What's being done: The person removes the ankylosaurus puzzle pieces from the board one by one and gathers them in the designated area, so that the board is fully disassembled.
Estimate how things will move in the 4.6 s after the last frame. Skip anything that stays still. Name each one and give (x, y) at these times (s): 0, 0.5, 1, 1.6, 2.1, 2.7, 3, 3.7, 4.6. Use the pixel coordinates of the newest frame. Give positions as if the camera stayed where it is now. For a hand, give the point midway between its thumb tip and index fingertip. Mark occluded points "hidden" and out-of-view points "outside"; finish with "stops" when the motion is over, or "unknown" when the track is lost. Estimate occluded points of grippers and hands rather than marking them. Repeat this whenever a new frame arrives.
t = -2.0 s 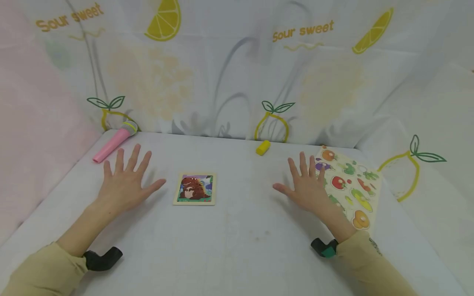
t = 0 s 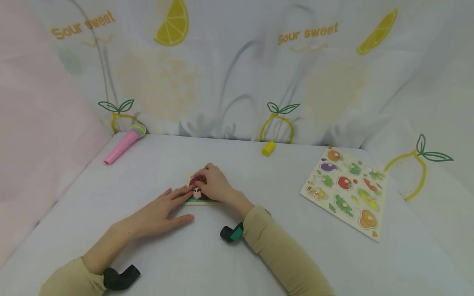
red-brown and purple corner puzzle piece: hidden (194, 178) (195, 178) (197, 177) (220, 172) (229, 176) stops
right hand: (190, 180) (190, 179) (190, 177) (190, 175) (214, 168) (224, 171) (225, 175) stops

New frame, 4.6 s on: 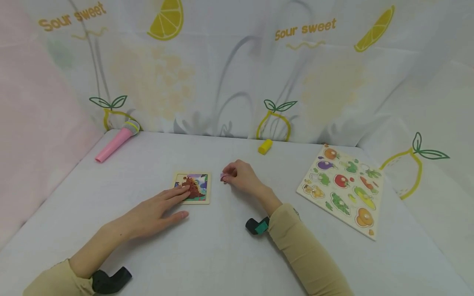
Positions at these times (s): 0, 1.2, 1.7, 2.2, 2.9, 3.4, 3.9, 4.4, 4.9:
right hand: (219, 176) (218, 177) (218, 177) (214, 165) (189, 174) (185, 178) stops

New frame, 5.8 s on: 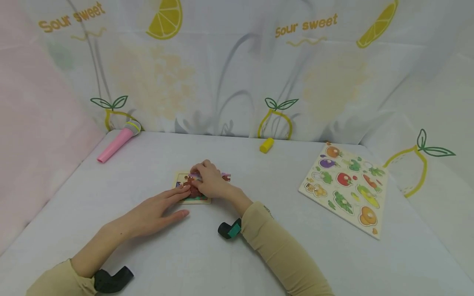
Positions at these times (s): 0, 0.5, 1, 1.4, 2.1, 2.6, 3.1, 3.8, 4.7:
red-brown and purple edge puzzle piece: (194, 176) (194, 175) (194, 175) (194, 175) (194, 174) (206, 166) (232, 167) (234, 173) (236, 176)
right hand: (187, 177) (185, 177) (185, 177) (185, 175) (186, 173) (201, 165) (228, 166) (231, 172) (233, 175)

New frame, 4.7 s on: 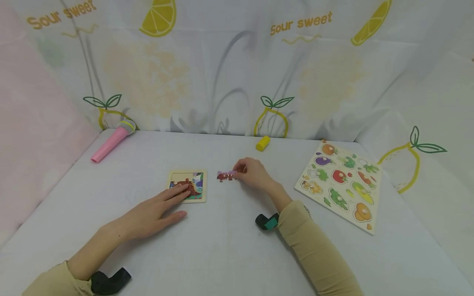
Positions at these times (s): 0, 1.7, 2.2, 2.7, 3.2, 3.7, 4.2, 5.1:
right hand: (229, 174) (230, 175) (230, 175) (230, 174) (230, 174) (228, 166) (201, 164) (194, 176)

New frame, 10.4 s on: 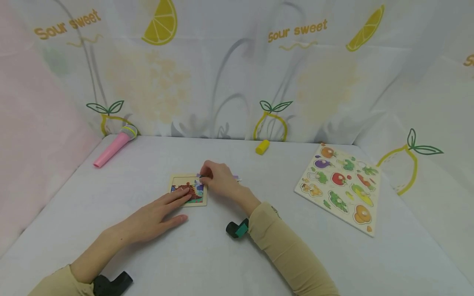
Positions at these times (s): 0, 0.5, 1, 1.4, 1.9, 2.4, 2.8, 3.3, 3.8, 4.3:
lavender and green corner puzzle piece: (201, 178) (226, 169) (250, 172) (255, 179) stops
right hand: (196, 177) (222, 168) (246, 169) (251, 177) stops

